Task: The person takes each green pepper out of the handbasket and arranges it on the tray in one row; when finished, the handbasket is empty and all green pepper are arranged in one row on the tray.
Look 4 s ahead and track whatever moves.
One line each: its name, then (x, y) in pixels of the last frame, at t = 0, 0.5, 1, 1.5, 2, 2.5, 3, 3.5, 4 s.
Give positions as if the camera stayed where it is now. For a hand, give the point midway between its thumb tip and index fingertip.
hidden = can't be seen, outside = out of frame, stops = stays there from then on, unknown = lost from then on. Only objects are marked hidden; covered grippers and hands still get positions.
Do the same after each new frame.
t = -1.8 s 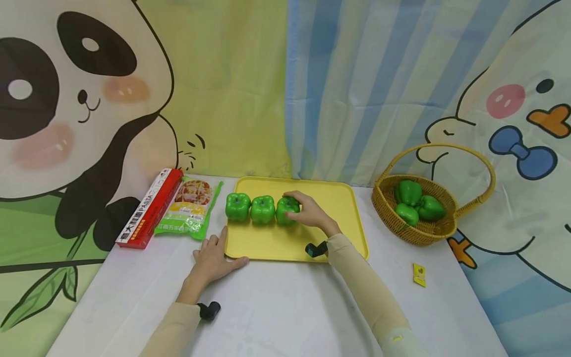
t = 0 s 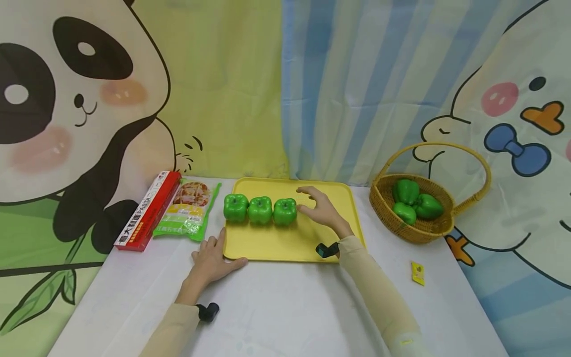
right hand: (294, 198) (318, 200) (345, 203) (382, 201) (404, 199) (411, 201) (407, 199) (403, 205) (401, 208)

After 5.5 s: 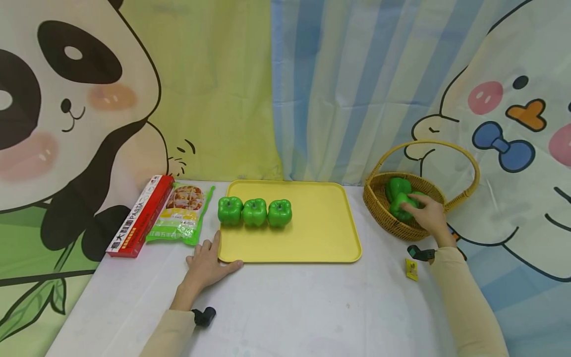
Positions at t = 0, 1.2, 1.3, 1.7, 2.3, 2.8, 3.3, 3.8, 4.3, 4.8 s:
green bell pepper: (403, 206) (386, 198) (383, 198) (371, 199) (350, 206) (325, 214) (312, 219) (309, 216) stops
right hand: (404, 199) (387, 189) (383, 189) (370, 190) (346, 198) (321, 206) (305, 210) (302, 205) (301, 202) (300, 209)

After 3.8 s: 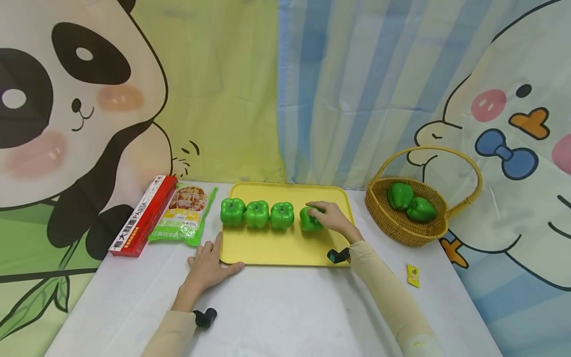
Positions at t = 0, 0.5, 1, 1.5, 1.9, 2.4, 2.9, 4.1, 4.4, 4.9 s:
right hand: (305, 208) (303, 205) (302, 212) (299, 211) (297, 212) (299, 211) (303, 209) (398, 192) (415, 187) (418, 186)

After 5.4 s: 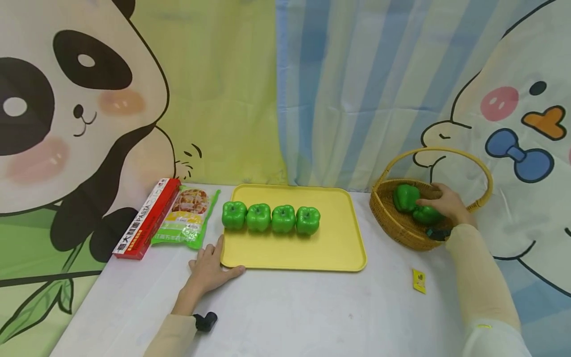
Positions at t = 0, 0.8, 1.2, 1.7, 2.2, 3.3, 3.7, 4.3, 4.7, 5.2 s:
green bell pepper: (427, 213) (427, 215) (427, 216) (426, 216) (425, 214) (426, 208) (424, 206) (396, 203) (356, 213) (335, 220)
right hand: (425, 192) (420, 199) (418, 204) (422, 209) (422, 212) (427, 203) (429, 202) (402, 201) (360, 211) (336, 217)

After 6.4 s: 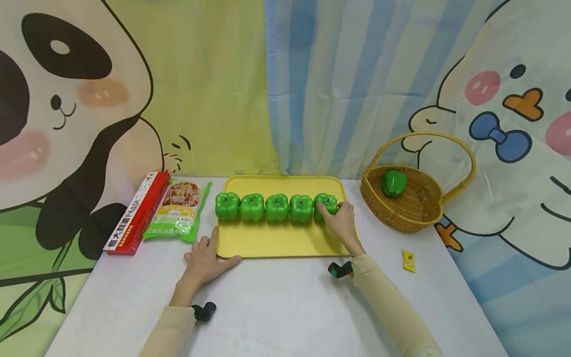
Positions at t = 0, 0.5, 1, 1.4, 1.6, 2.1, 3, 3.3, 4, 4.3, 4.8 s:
right hand: (327, 206) (326, 206) (332, 206) (358, 195) (368, 192) (397, 174) (406, 162) (403, 163) (395, 168) (394, 171) (396, 174)

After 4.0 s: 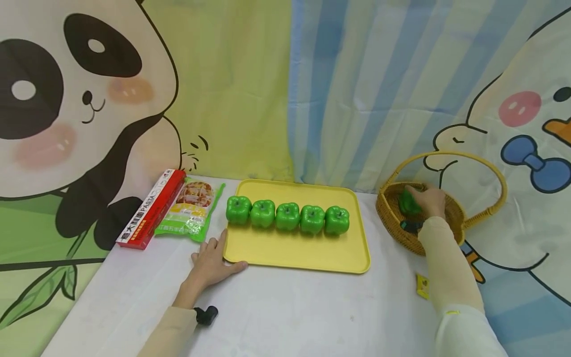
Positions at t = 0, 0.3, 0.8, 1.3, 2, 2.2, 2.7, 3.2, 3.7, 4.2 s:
green bell pepper: (410, 202) (411, 201) (413, 202) (415, 200) (414, 198) (410, 199) (392, 210) (373, 220) (361, 222) (359, 225)
right hand: (415, 185) (414, 188) (415, 191) (420, 189) (418, 188) (414, 191) (395, 206) (373, 220) (358, 226) (357, 227)

